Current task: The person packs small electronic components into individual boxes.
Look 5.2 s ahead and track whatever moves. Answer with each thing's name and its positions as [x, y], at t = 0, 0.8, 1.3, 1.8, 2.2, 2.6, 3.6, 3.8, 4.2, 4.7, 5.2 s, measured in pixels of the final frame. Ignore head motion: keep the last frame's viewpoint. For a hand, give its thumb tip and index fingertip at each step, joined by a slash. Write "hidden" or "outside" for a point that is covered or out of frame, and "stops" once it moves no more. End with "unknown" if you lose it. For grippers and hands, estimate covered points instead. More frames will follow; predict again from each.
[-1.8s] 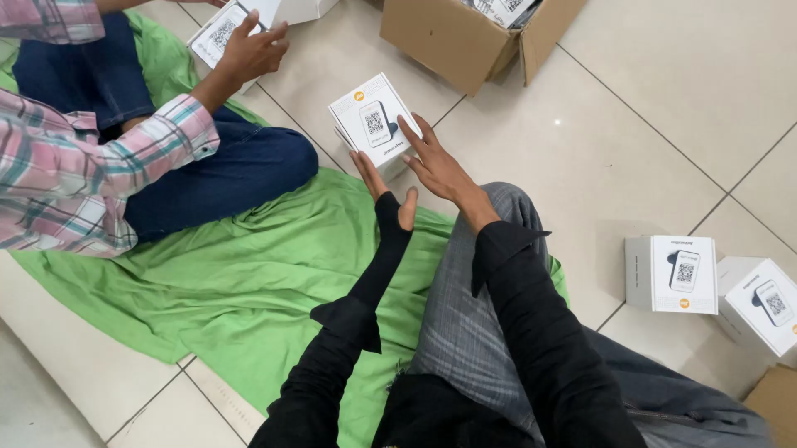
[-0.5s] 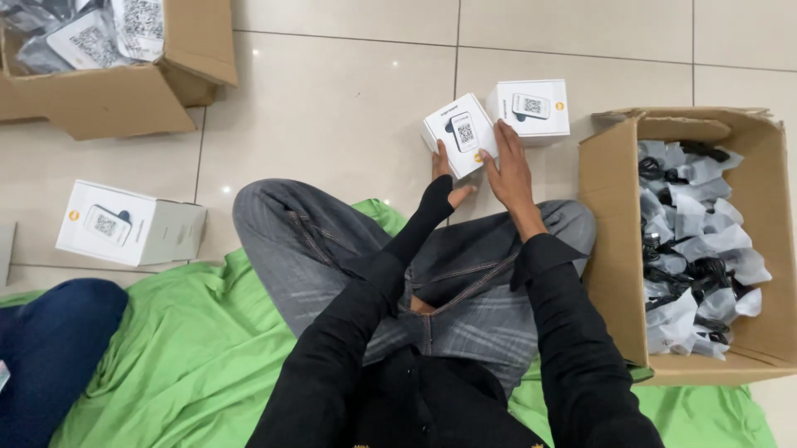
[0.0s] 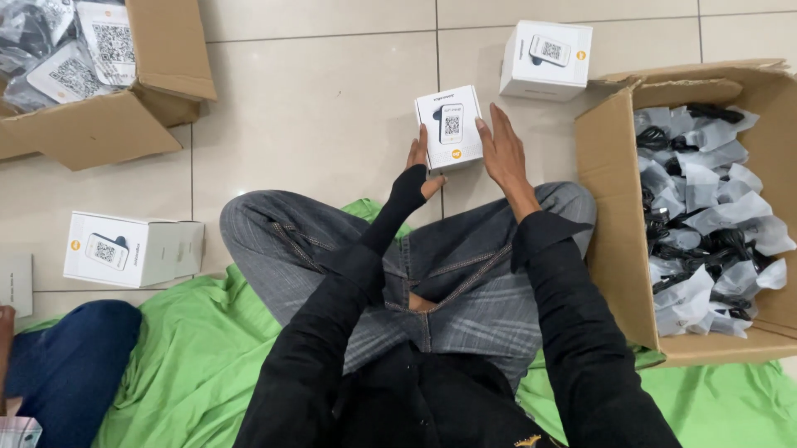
white product box with QR picture: [450, 127] [426, 132] [418, 151] [426, 139] [422, 141] [421, 144] [423, 169] [422, 166] [419, 152] [418, 163] [418, 172]
left hand: [442, 182]/[417, 128] [424, 200]/[393, 156] [399, 175]/[375, 160] [405, 162]/[391, 150] [402, 171]/[393, 163] [400, 172]/[393, 169] [393, 177]/[396, 185] [406, 182]/[394, 191] [399, 191]/[386, 176] [390, 197]/[387, 166] [387, 175]/[391, 169]
right hand: [480, 123]/[497, 102] [469, 154]/[473, 141] [463, 159]/[461, 149] [460, 155]/[463, 141] [456, 161]/[458, 157] [453, 164]/[457, 162] [470, 160]/[470, 195] [471, 157]/[468, 192] [476, 159]/[459, 168] [476, 160]/[454, 165] [486, 154]/[452, 160]

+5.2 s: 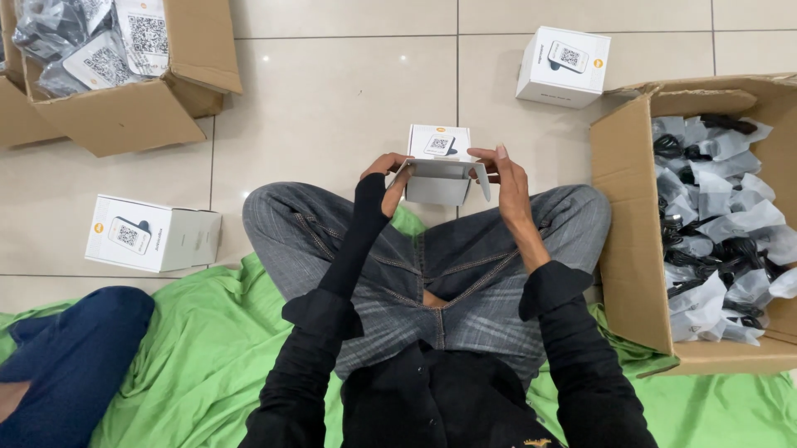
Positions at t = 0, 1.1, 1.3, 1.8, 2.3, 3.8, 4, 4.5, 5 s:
white cardboard insert: hidden [445, 161] [445, 161] [445, 161] [452, 168] [449, 156] [451, 142] [530, 128] [560, 126]
left hand: [408, 167]/[411, 162] [424, 87]/[406, 52] [428, 102]/[394, 45] [422, 190]/[421, 153] [429, 185]/[438, 145] [424, 177]/[430, 134] [424, 168]/[437, 121] [500, 155]/[519, 103] [560, 170]/[592, 115]
right hand: [504, 149]/[469, 156] [491, 173]/[469, 174] [489, 173]/[469, 173] [469, 195]/[470, 178] [465, 190]/[455, 149] [472, 179]/[467, 138] [475, 171]/[471, 132] [555, 159]/[563, 121] [589, 173]/[607, 131]

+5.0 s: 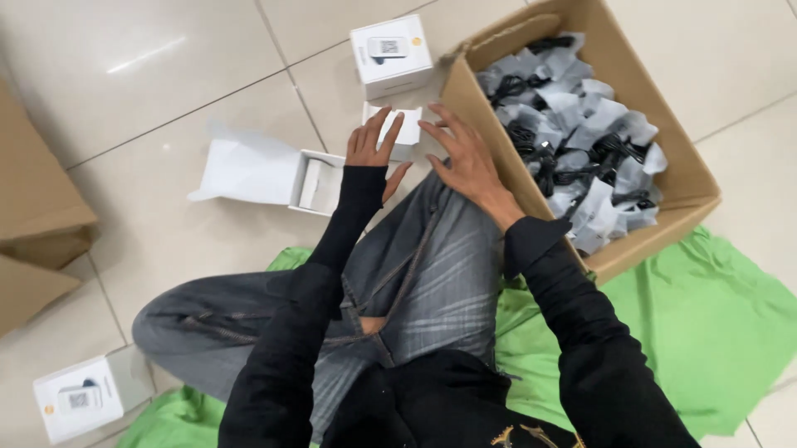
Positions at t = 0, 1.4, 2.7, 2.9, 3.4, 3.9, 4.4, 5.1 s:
white product box with QR picture: [311, 182] [311, 182] [311, 182] [311, 182] [311, 182] [311, 182] [311, 182] [309, 199]
coiled black cable: hidden [554, 132] [299, 213] [309, 206] [293, 223] hidden hidden [237, 246]
adapter in translucent bag: hidden [569, 132] [361, 197] [361, 199] [360, 201] [339, 208] [341, 217] [344, 212]
left hand: [413, 167]/[405, 113] [539, 149]/[537, 125] [319, 207]/[316, 188] [322, 206]/[319, 196] [320, 216]/[314, 207] [310, 216]/[312, 215] [332, 248]/[304, 214] [318, 227]/[291, 198]
right hand: [436, 160]/[427, 120] [564, 152]/[596, 115] [355, 225]/[353, 200] [355, 223]/[355, 199] [349, 226]/[349, 196] [332, 243]/[332, 184] [334, 235]/[333, 188] [339, 233]/[323, 209]

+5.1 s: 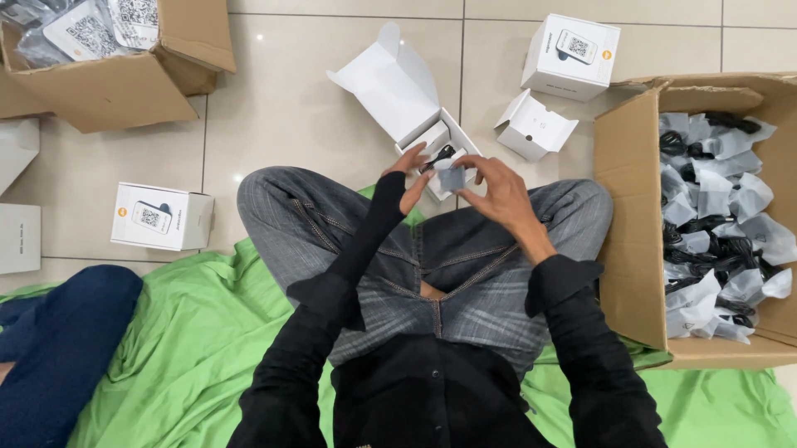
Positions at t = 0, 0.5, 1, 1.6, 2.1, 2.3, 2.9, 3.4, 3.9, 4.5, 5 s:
white product box with QR picture: [436, 149] [444, 178] [444, 181] [446, 182] [441, 173] [443, 171] stops
white cardboard insert: [536, 126] [536, 126] [536, 126] [536, 126] [536, 126] [536, 126] [536, 126] [536, 126] [563, 128] [461, 143] [439, 153]
adapter in translucent bag: [452, 178] [453, 181] [442, 175] [449, 174] [444, 165] [444, 161] [444, 161] [444, 161] [444, 161] hidden hidden
left hand: [430, 179]/[421, 140] [413, 170]/[437, 133] [419, 177]/[438, 138] [430, 183]/[442, 135] [433, 176]/[442, 130] [437, 175]/[443, 127] [439, 183]/[444, 125] [548, 160]/[557, 103] [534, 148]/[532, 87] [431, 162]/[422, 111] [420, 172]/[406, 126]
right hand: [456, 196]/[456, 166] [450, 190]/[449, 164] [445, 184]/[445, 159] [446, 183]/[446, 163] [462, 192]/[455, 168] [462, 197]/[454, 176] [467, 194]/[462, 175] [594, 166]/[604, 139] [578, 153]/[613, 102] [501, 155]/[498, 101] [469, 169]/[461, 121]

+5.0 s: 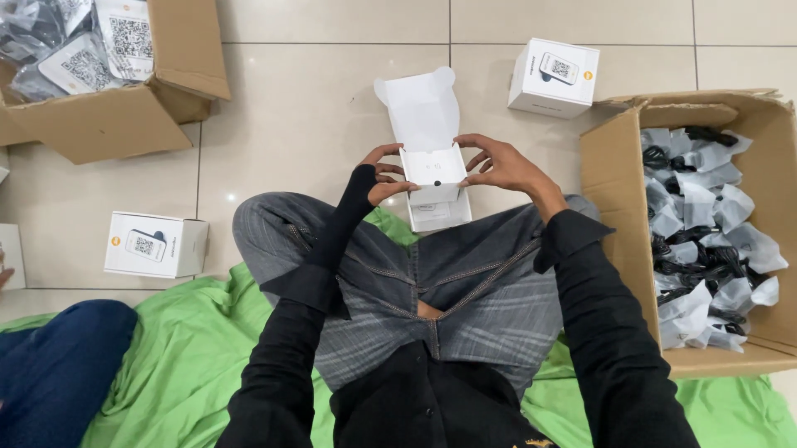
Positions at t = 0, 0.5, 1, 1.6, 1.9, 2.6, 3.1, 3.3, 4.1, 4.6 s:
white product box with QR picture: [436, 189] [436, 189] [429, 182] [428, 165] [429, 176] [427, 188] [432, 166] [432, 169] [433, 166] [433, 156]
left hand: [415, 191]/[400, 146] [420, 197]/[400, 148] [405, 158]/[384, 130] [379, 111]/[397, 111] [393, 131]/[408, 137] [417, 174]/[394, 153] [407, 175]/[391, 156] [412, 200]/[398, 183] [416, 209]/[398, 154] [417, 197]/[413, 142]
right hand: [463, 187]/[454, 140] [455, 182]/[458, 138] [448, 158]/[454, 130] [479, 112]/[460, 126] [464, 135]/[449, 143] [447, 180]/[464, 135] [464, 167]/[473, 152] [461, 195]/[466, 182] [455, 212]/[472, 151] [446, 196]/[456, 138]

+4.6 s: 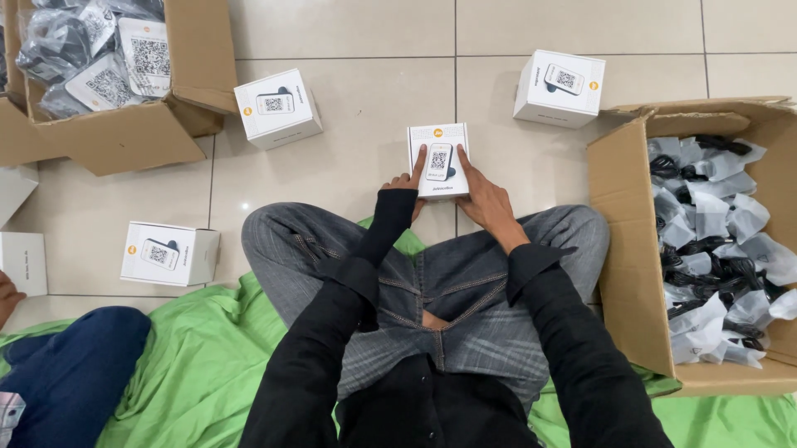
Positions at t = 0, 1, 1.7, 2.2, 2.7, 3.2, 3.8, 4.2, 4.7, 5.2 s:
white product box with QR picture: [438, 162] [127, 203] [133, 275] [127, 269] stops
white product box with QR picture: [278, 108] [278, 108] [278, 108] [278, 108] [289, 112] [441, 119] [442, 163] [447, 165] [440, 166] [443, 183]
left hand: [424, 204]/[418, 149] [207, 259]/[111, 269] [180, 305]/[120, 334] [226, 161]/[144, 151] [286, 137]/[250, 131] [403, 134]/[380, 109] [430, 161]/[410, 125] [423, 191]/[413, 179] [415, 189]/[407, 184] [419, 209]/[407, 201]
right hand: [452, 201]/[460, 144] [165, 211]/[148, 170] [132, 271]/[134, 247] [220, 141]/[223, 105] [303, 136]/[318, 107] [437, 177]/[460, 148] [429, 222]/[430, 204] [477, 188]/[479, 180] [468, 189]/[473, 183] [469, 208]/[477, 201]

